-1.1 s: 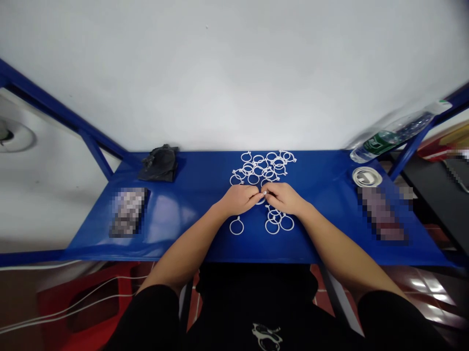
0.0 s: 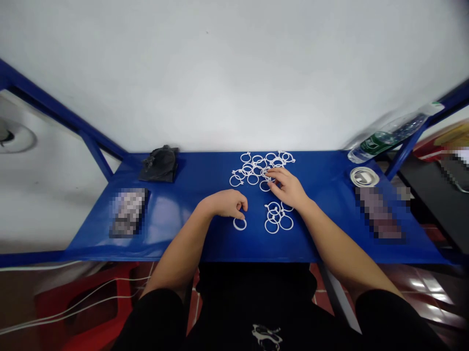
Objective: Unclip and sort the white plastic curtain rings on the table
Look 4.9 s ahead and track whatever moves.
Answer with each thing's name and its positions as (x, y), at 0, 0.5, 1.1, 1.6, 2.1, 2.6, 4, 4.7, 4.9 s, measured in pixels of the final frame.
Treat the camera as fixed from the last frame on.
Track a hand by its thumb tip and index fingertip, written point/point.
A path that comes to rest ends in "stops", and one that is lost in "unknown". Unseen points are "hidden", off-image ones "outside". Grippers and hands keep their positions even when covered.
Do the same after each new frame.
white plastic curtain ring: (240, 223) (248, 205) (257, 192) (259, 195) (267, 177) hidden hidden hidden hidden
white plastic curtain ring: (273, 216) (273, 216) (273, 216) (273, 216) (273, 216) (273, 215) (262, 188) (259, 188) (269, 175)
left hand: (242, 218)/(244, 212) (250, 202)/(248, 199) (255, 194)/(260, 193) (252, 194)/(259, 196) (256, 188)/(260, 182) (266, 207)/(267, 207) (250, 189)/(259, 194) (250, 184)/(257, 180) (256, 186)/(258, 174)
right hand: (270, 183)/(264, 176) (267, 184)/(262, 180) (260, 195)/(264, 197) (257, 199)/(262, 200) (267, 182)/(266, 174) (265, 185)/(263, 182) (260, 192)/(264, 194) (262, 192)/(265, 194) (267, 182)/(270, 184)

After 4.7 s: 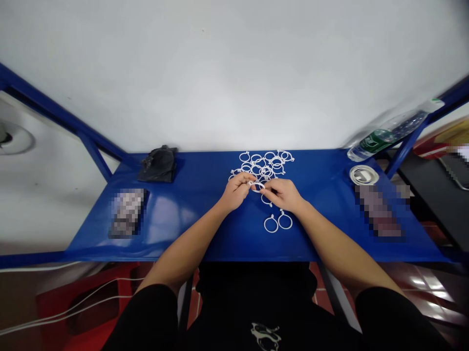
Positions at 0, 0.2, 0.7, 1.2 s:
white plastic curtain ring: (257, 187) (268, 175) hidden hidden
left hand: (249, 184)/(256, 180) (254, 185)/(257, 174) (263, 197)/(265, 197) (258, 188)/(262, 188)
right hand: (260, 191)/(264, 194) (266, 182)/(269, 183) (267, 183)/(265, 182) (263, 191)/(261, 192)

